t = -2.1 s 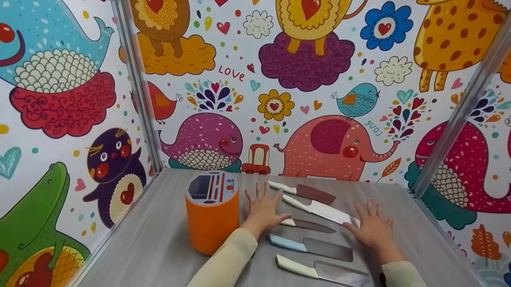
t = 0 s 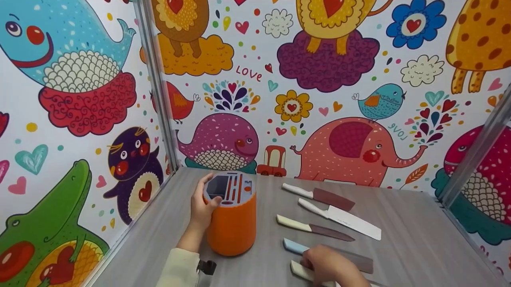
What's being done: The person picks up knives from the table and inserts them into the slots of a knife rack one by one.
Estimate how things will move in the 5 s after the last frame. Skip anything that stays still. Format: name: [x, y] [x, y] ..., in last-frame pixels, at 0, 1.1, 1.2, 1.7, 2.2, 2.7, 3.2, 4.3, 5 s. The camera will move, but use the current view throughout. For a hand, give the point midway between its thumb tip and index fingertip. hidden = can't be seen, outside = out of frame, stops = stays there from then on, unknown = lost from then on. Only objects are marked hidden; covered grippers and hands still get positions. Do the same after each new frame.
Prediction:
cleaver with pale green handle: [311, 275] [301, 251] [300, 251] [291, 248] [276, 228] [253, 217] [234, 216] [214, 175] [220, 175]
right hand: [314, 282] [297, 244] [297, 243] [291, 245] [286, 225] [258, 222] [250, 224] stops

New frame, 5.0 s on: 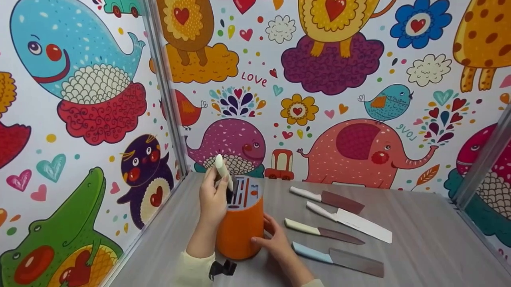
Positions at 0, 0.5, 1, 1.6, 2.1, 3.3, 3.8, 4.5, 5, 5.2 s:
cleaver with light blue handle: [337, 257] [337, 257] [337, 257] [337, 257] [337, 257] [335, 254] [336, 254] [316, 225] [313, 219] [310, 219]
left hand: [225, 172] [227, 173] [229, 173] [227, 172] [224, 189] [226, 199] stops
right hand: [256, 226] [255, 226] [256, 225] [255, 226] [256, 227] [309, 259] [311, 256] [308, 221] [312, 212] [310, 211]

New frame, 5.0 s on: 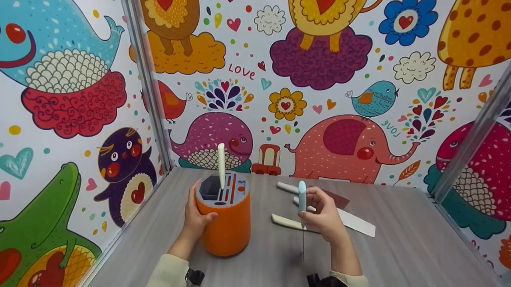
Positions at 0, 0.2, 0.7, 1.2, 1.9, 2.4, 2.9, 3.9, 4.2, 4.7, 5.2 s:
cleaver with light blue handle: [303, 218] [300, 217] [282, 219] [263, 225] [255, 225] [240, 216] [213, 210] [200, 185] [200, 179] [208, 159] [217, 153]
left hand: [211, 196] [209, 196] [192, 193] [254, 211] [259, 211] [242, 201] [199, 198] [185, 173] [190, 166] [210, 140] [224, 137]
right hand: [299, 208] [297, 207] [280, 208] [261, 216] [258, 217] [254, 222] [244, 226] [242, 224] unknown

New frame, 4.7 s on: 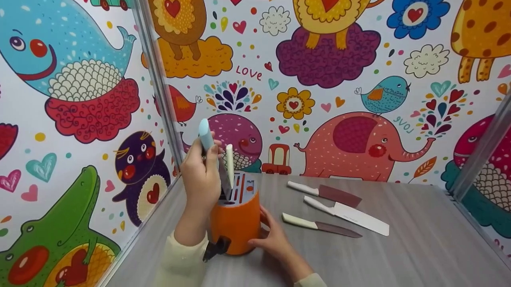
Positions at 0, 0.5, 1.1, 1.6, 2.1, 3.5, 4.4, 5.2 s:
cleaver with light blue handle: [216, 160] [225, 154] [225, 169] [226, 174] [225, 180] stops
left hand: [217, 142] [232, 139] [231, 165] [231, 172] [217, 175] [222, 200] stops
right hand: [252, 223] [253, 222] [253, 224] [253, 224] [253, 224] [265, 222] [306, 228] [297, 226]

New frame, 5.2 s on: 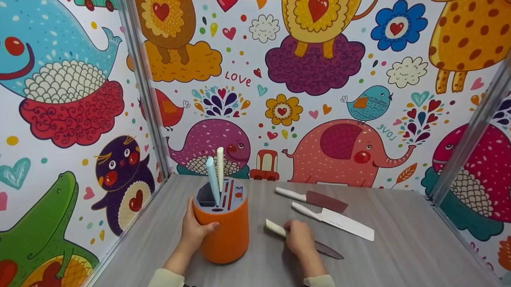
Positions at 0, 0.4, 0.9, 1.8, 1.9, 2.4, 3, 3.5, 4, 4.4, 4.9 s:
pointed knife with cream handle: [303, 240] [296, 230] [288, 223] [265, 220] [262, 221] [248, 228] [243, 228] [236, 224] [227, 208] [220, 190] [208, 180]
left hand: [210, 207] [211, 207] [211, 208] [215, 209] [225, 212] [242, 216] [245, 218] [238, 214] [226, 198] [213, 180] [201, 174]
right hand: [285, 233] [281, 228] [279, 216] [261, 215] [259, 217] [243, 226] [242, 224] [253, 222] [244, 234] [239, 228] [240, 227]

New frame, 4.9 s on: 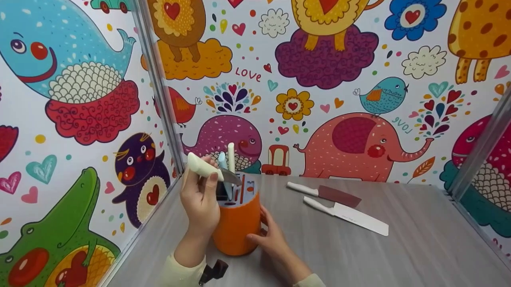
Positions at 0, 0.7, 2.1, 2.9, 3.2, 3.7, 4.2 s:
pointed knife with cream handle: [220, 174] [228, 174] [236, 175] [237, 175] [239, 176] [239, 168] [239, 168]
left hand: [213, 168] [226, 167] [239, 174] [238, 177] [239, 179] [220, 190] [223, 203]

